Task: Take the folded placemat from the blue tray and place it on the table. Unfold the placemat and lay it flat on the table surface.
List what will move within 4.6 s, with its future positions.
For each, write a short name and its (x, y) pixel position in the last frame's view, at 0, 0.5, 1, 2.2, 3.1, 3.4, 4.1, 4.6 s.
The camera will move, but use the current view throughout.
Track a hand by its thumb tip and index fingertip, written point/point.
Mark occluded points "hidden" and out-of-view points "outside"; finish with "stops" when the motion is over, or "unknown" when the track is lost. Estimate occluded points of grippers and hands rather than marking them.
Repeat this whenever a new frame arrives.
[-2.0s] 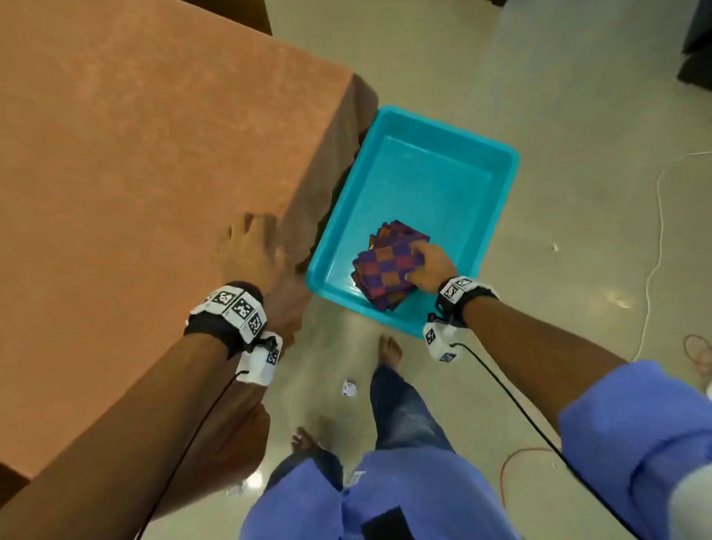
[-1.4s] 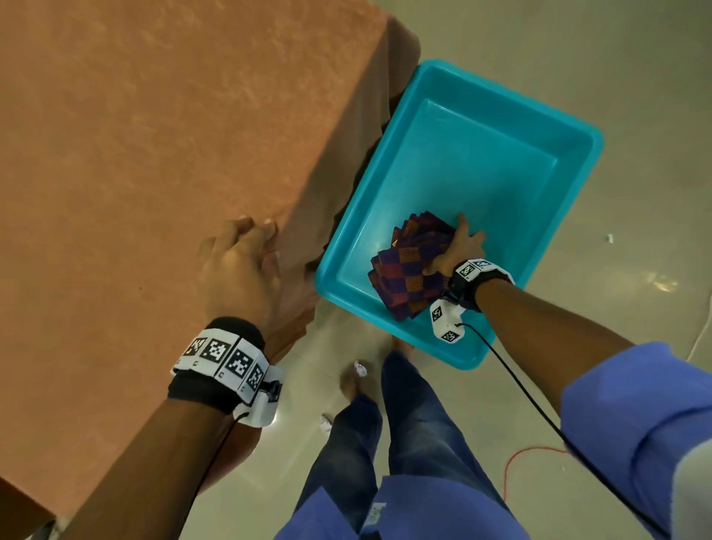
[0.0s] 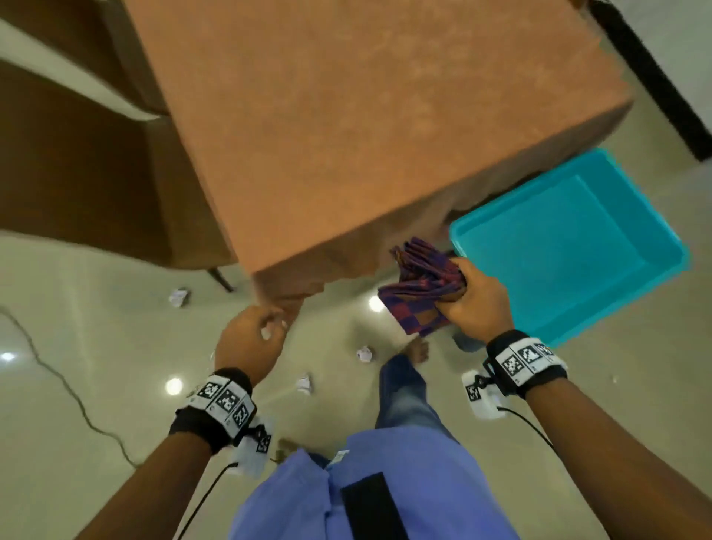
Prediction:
stack of folded checkered placemats: (422, 285) (98, 422) outside outside outside outside outside outside
left hand: (281, 325)/(281, 316) outside outside outside outside outside outside outside
right hand: (436, 303)/(442, 271) (101, 432)/(90, 408) outside outside outside outside outside outside

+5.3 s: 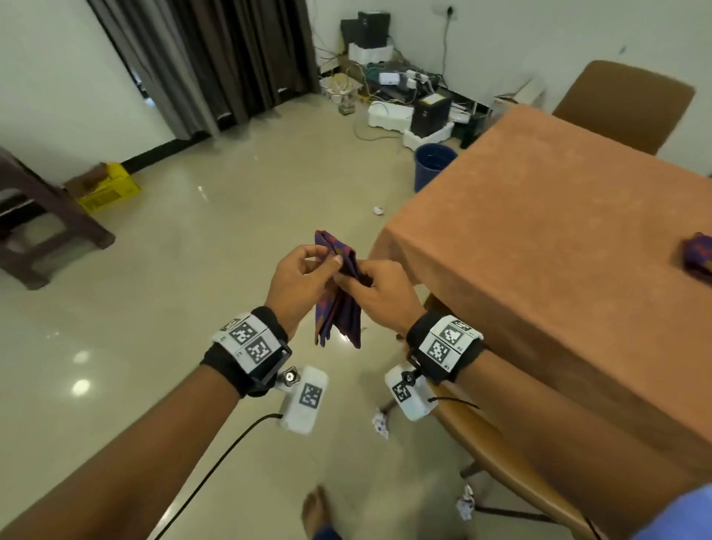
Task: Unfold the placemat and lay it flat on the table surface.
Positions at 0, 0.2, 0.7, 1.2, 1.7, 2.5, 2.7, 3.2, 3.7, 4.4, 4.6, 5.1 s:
purple checkered placemat: (337, 289) (255, 274) (259, 220) (291, 163) (350, 129) (510, 119) (473, 205) (460, 213) (497, 212) (548, 235) (552, 234) (542, 227)
left hand: (338, 256)/(335, 254) (244, 254)/(243, 240) (224, 214)/(219, 204) (290, 136)/(298, 140) (346, 111)/(353, 109) (490, 104)/(496, 114) (440, 169)/(453, 172) (447, 179)/(457, 178) (468, 193)/(479, 193) (468, 242)/(487, 240) (475, 230)/(495, 231) (457, 187)/(453, 195)
right hand: (338, 275)/(344, 290) (254, 263)/(265, 279) (260, 192)/(256, 197) (290, 150)/(286, 138) (356, 105)/(350, 97) (519, 129)/(512, 126) (426, 199)/(424, 195) (501, 200)/(513, 209) (564, 217)/(562, 211) (496, 259)/(510, 245) (509, 260)/(514, 247) (501, 257)/(508, 247)

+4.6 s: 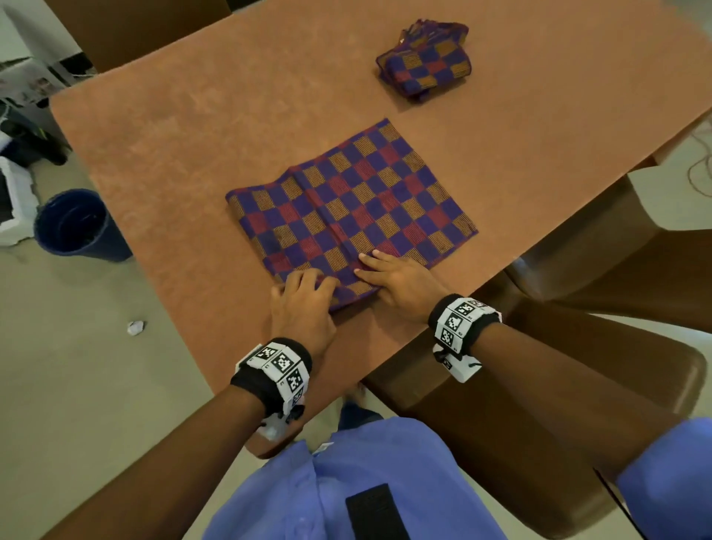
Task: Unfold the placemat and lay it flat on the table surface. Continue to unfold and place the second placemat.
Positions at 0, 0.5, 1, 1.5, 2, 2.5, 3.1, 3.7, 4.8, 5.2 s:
purple checkered placemat: (352, 212) (351, 225) (332, 253) (336, 255) (339, 247) (333, 252) (319, 246) stops
purple checkered placemat: hidden hidden hidden hidden hidden hidden (418, 62) (364, 45) outside outside
left hand: (324, 316)/(333, 287) (261, 338)/(266, 341) (246, 251)/(245, 221) (242, 219)/(235, 218) (228, 263)/(208, 230) (291, 285)/(282, 247) (347, 237)/(346, 180) (348, 184)/(325, 154) outside outside
right hand: (376, 287)/(356, 268) (372, 296)/(354, 275) (324, 219)/(306, 196) (311, 212)/(293, 184) (322, 256)/(307, 221) (349, 263)/(340, 236) (415, 104)/(415, 75) (390, 30)/(385, 32) outside outside

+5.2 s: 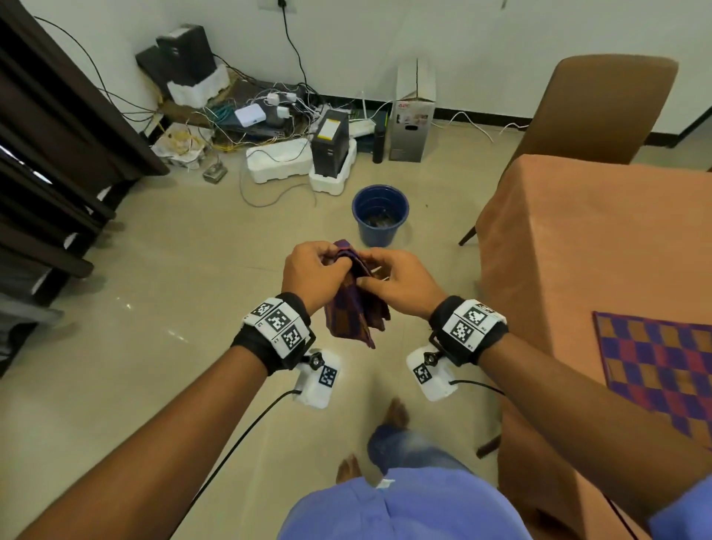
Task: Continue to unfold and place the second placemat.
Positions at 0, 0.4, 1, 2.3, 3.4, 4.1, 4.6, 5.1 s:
purple checkered placemat: (354, 296) (397, 229) (594, 109) (559, 223) (709, 243) outside (624, 217) (592, 223)
left hand: (347, 258)/(351, 258) (378, 196)/(380, 197) (563, 64)/(574, 64) (585, 151)/(585, 154) (658, 207)/(667, 208) (690, 196)/(687, 202) (557, 172)/(548, 179) (581, 201)/(591, 202)
right hand: (358, 277)/(347, 256) (432, 192)/(424, 188) (695, 82)/(681, 74) (653, 221)/(650, 223) (688, 261)/(711, 258) outside (595, 232)/(588, 224) (673, 234)/(685, 237)

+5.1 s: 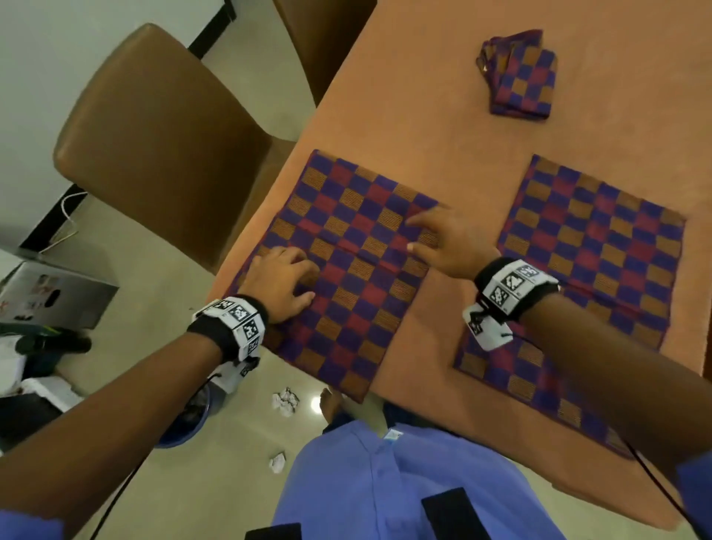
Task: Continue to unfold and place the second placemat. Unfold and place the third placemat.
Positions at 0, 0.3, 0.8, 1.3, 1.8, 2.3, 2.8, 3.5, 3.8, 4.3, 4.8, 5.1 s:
purple checkered placemat: (337, 271) (344, 272) (326, 293) (321, 298) (346, 227) (357, 208) (362, 194) stops
left hand: (315, 295)/(316, 273) (346, 233)/(357, 208) (343, 231)/(359, 208) (338, 205)/(341, 203) (362, 99)/(362, 94) (386, 154)/(384, 134) (429, 318)/(426, 283) (534, 477)/(524, 459) (688, 532)/(676, 513) outside outside outside
right hand: (407, 247)/(408, 224) (424, 212)/(421, 202) (401, 256)/(400, 249) (408, 249)/(398, 226) (452, 132)/(448, 127) (461, 127)/(461, 113) (515, 295)/(515, 276) (617, 502)/(610, 476) outside outside outside outside

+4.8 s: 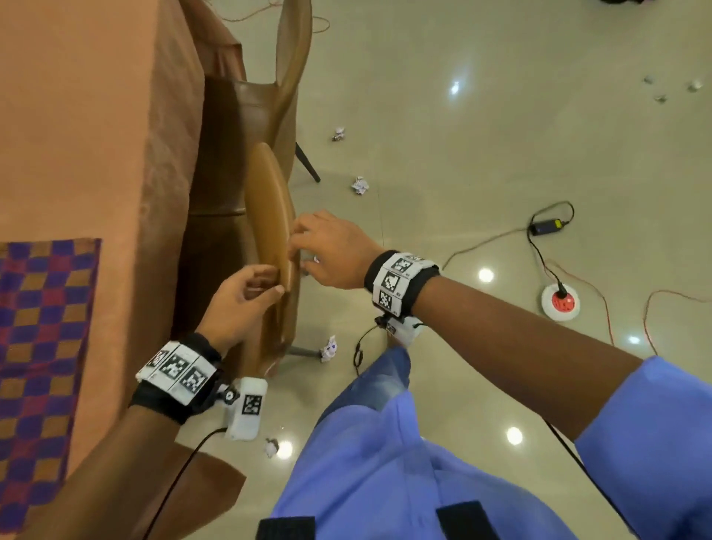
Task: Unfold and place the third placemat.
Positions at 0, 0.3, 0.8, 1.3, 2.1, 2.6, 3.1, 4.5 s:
left hand: (280, 289)/(280, 269) (283, 188)/(281, 180) (308, 47)/(294, 49) outside outside/(136, 1) (67, 53)/(59, 75) (63, 85)/(46, 108) outside
right hand: (304, 261)/(293, 256) (318, 169)/(303, 164) (299, 22)/(297, 30) outside outside (39, 36)/(44, 48) outside outside

